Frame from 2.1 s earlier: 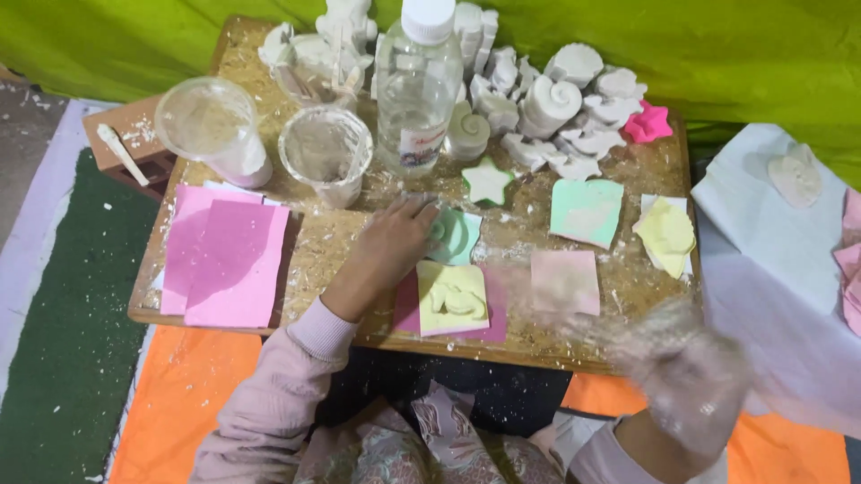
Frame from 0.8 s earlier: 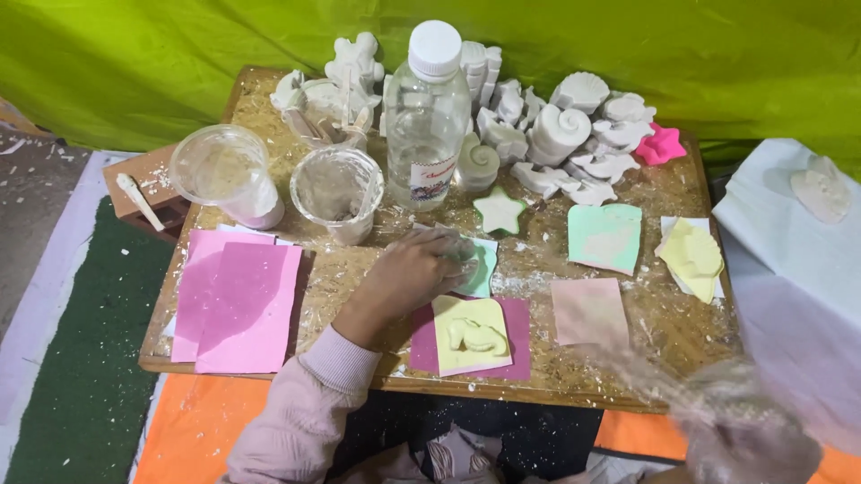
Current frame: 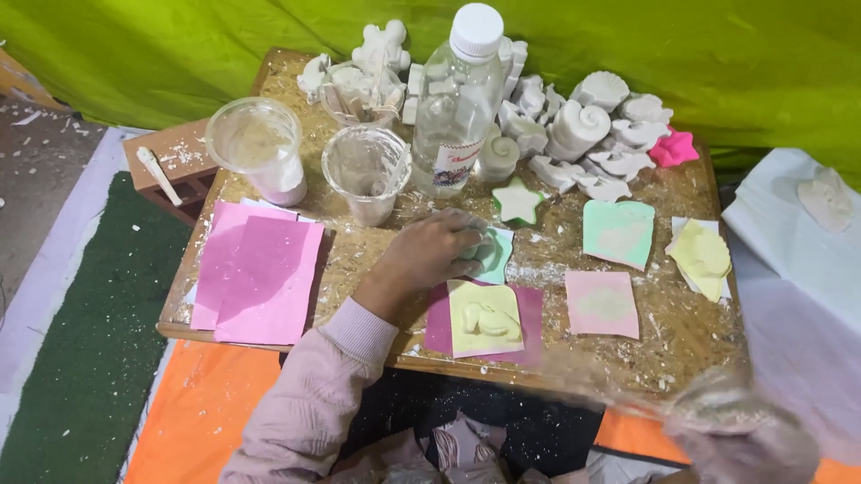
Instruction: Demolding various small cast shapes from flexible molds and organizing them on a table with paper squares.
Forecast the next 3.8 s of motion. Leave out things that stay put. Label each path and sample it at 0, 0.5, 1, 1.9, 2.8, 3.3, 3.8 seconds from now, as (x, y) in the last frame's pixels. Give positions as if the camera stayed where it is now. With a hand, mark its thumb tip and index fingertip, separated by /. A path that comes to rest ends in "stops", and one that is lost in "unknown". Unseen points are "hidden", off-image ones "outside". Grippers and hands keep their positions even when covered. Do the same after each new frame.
wooden craft-stick fan: (579, 380) (604, 310) (691, 268) (534, 422) (619, 368) (548, 418) (539, 434)
left hand: (480, 266)/(481, 242) (471, 266)/(461, 235) (473, 263)/(459, 235) (470, 267)/(455, 233) (469, 266)/(459, 232) (472, 270)/(458, 230) (472, 248)/(455, 224)
right hand: (726, 412)/(718, 397) (684, 388)/(709, 397) (710, 373)/(720, 405) (718, 436)/(713, 415) (691, 426)/(751, 430) (681, 420)/(730, 422) (743, 449)/(751, 429)

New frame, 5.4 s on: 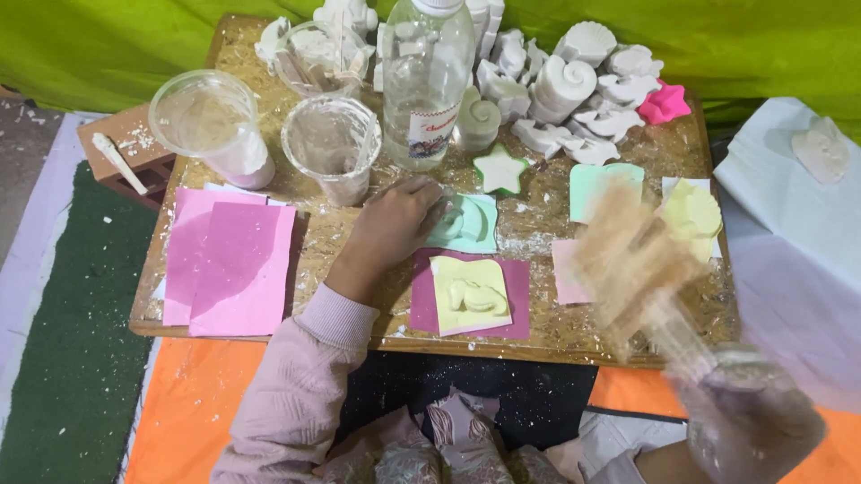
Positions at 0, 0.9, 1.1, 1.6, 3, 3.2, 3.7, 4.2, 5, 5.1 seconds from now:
wooden craft-stick fan: (635, 262) (571, 318) (656, 250) (546, 394) (684, 340) (657, 375) (666, 406) (696, 381) (774, 394) (782, 395)
pale pink square with plaster patch: (581, 272) (581, 272) (581, 272) (581, 272) (581, 272) (581, 272) (589, 270) (595, 273) (650, 276) (653, 275)
left hand: (447, 207)/(437, 197) (445, 211)/(438, 202) (449, 209)/(436, 203) (447, 214)/(436, 204) (477, 231)/(473, 221) (512, 249)/(509, 245) (556, 251)/(546, 256) (561, 252)/(549, 257) (622, 257)/(611, 251) (630, 260)/(615, 251)
right hand: (678, 374)/(720, 376) (678, 356)/(712, 358) (689, 349)/(731, 365) (705, 402)/(740, 402) (796, 426)/(847, 420) (790, 434)/outside (824, 410)/(829, 437) (839, 434)/(835, 449) outside outside

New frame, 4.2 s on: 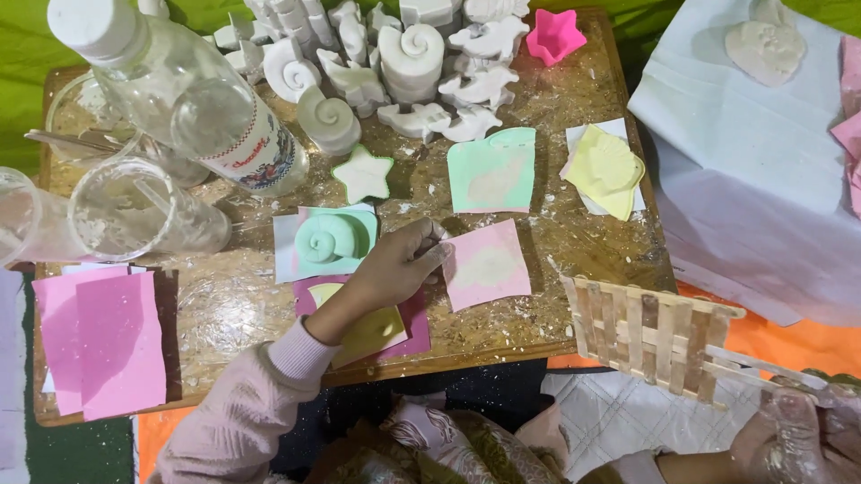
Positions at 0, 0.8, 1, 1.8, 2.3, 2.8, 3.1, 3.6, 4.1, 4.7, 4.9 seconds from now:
wooden craft-stick fan: (650, 339) (737, 340) (743, 341) (527, 413) (462, 437) (424, 463) (490, 359) (473, 404) (466, 426) (508, 334) (511, 352)
square yellow flexible mold: (363, 325) (363, 325) (363, 325) (367, 323) (379, 312) (380, 319) (385, 316) (387, 315) (389, 313) (378, 309) (379, 303)
magenta paper square: (366, 320) (366, 320) (366, 320) (373, 319) (381, 310) stops
pale pink square with plaster patch: (486, 265) (560, 249) (560, 249) (560, 260) stops
left hand: (446, 248)/(435, 256) (519, 237)/(514, 229) (523, 241)/(515, 229) (344, 326)/(343, 298) (358, 377)/(325, 305) (364, 384)/(321, 319) (374, 360)/(349, 316) (376, 345)/(359, 317) (385, 347)/(375, 318) (390, 369)/(373, 327) (423, 386)/(391, 322)
right hand: (801, 381)/(801, 394) outside/(860, 439) outside (698, 431)/(720, 426) (585, 423)/(608, 424) (572, 429)/(601, 428) (614, 387)/(665, 400) (612, 401)/(648, 398) (615, 400)/(630, 397) (649, 387)/(661, 388) (614, 403)/(636, 406)

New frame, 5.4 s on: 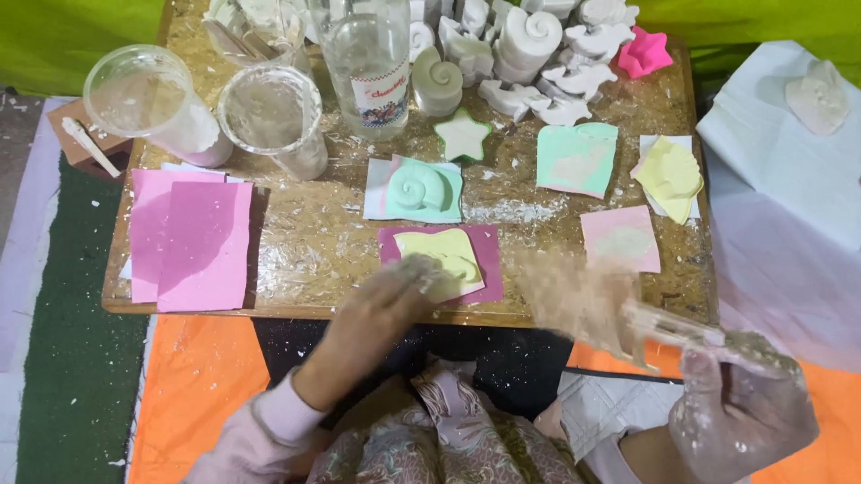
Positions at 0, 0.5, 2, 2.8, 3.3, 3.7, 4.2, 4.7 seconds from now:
wooden craft-stick fan: (581, 301) (556, 362) (524, 346) (520, 343) (518, 342) (519, 342) (511, 356) (515, 355)
square yellow flexible mold: (443, 263) (439, 270) (446, 260) (439, 247) (442, 246) (432, 260) (427, 260) (434, 251)
magenta paper square: (440, 265) (440, 265) (440, 265) (440, 265) (440, 265) (442, 286) (428, 286) (428, 289)
left hand: (404, 304)/(445, 281) (414, 320)/(423, 299) (430, 252)/(431, 242) (415, 278)/(409, 252) (417, 278)/(414, 255) (412, 292)/(400, 259) (408, 323)/(399, 294) (410, 321)/(406, 297)
right hand: (691, 354)/(715, 353) (604, 306)/(585, 298) (468, 264)/(471, 260) (467, 252)/(468, 248) (469, 250)/(472, 247) (461, 280)/(475, 280) (458, 279)/(467, 275) (466, 266)/(467, 263)

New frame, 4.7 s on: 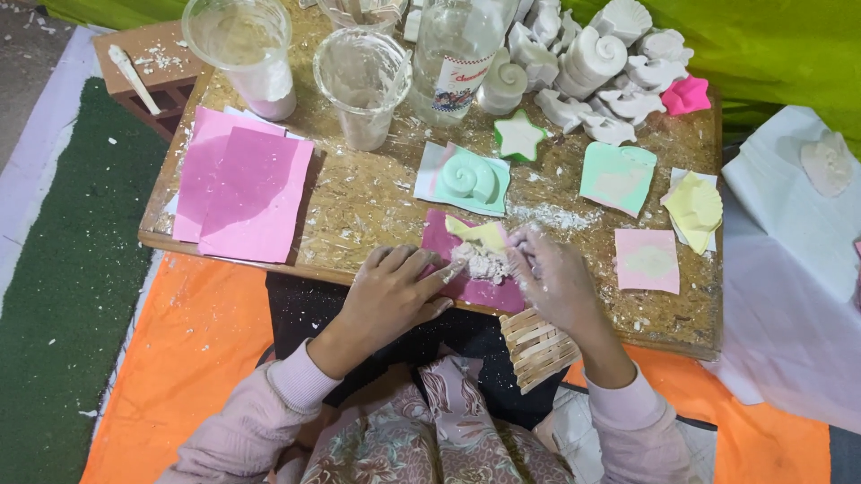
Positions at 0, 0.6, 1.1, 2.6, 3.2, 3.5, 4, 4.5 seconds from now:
wooden craft-stick fan: (543, 343) (557, 334) (545, 340) (560, 335) (559, 324) (584, 349) (550, 367) (528, 351)
square yellow flexible mold: (479, 234) (515, 229) (501, 229) (463, 210) (512, 230) (483, 252) stops
magenta paper square: (471, 268) (480, 266) (480, 266) (480, 266) (480, 266) (480, 266) (490, 258) (490, 255)
left hand: (445, 297)/(447, 272) (452, 284)/(448, 259) (466, 230)/(457, 206) (437, 213)/(456, 192) (453, 212)/(452, 189) (447, 251)/(434, 245) (463, 266)/(450, 259) (456, 269)/(438, 242)
right hand: (510, 252)/(508, 251) (549, 230)/(551, 228) (545, 223)/(548, 218) (565, 226)/(569, 210) (535, 258)/(543, 269) (496, 293)/(502, 297) (505, 290)/(531, 248) (486, 280)/(504, 257)

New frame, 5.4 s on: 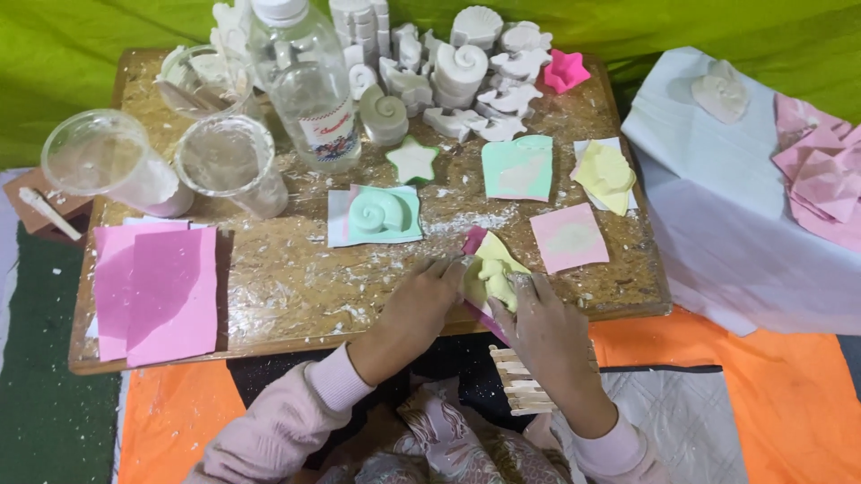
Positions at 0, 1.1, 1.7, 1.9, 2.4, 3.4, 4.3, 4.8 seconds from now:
wooden craft-stick fan: (527, 379) (599, 414) (662, 200) (634, 177) (619, 175) (640, 250) (616, 354) (610, 360)
square yellow flexible mold: (494, 276) (552, 296) (624, 119) (610, 102) (592, 105) (585, 89) stops
magenta paper square: (487, 284) (548, 293) (621, 144) (606, 118) (590, 116) (582, 94) stops
green star mold with plaster: (413, 160) (413, 160) (413, 160) (413, 160) (413, 160) (417, 161) (447, 171) (455, 177)
left hand: (469, 301)/(463, 273) (542, 316)/(523, 274) (417, 266)/(420, 251) (336, 259)/(334, 254) (356, 242)/(347, 233) (420, 186)/(395, 146) (435, 199)/(423, 159) (440, 205)/(426, 161)
right hand: (486, 303)/(519, 285) (549, 338)/(546, 301) (637, 118)/(641, 128) (617, 106)/(625, 114) (590, 106)/(609, 105) (636, 132)/(621, 99) (629, 271)/(625, 254) (620, 280)/(614, 263)

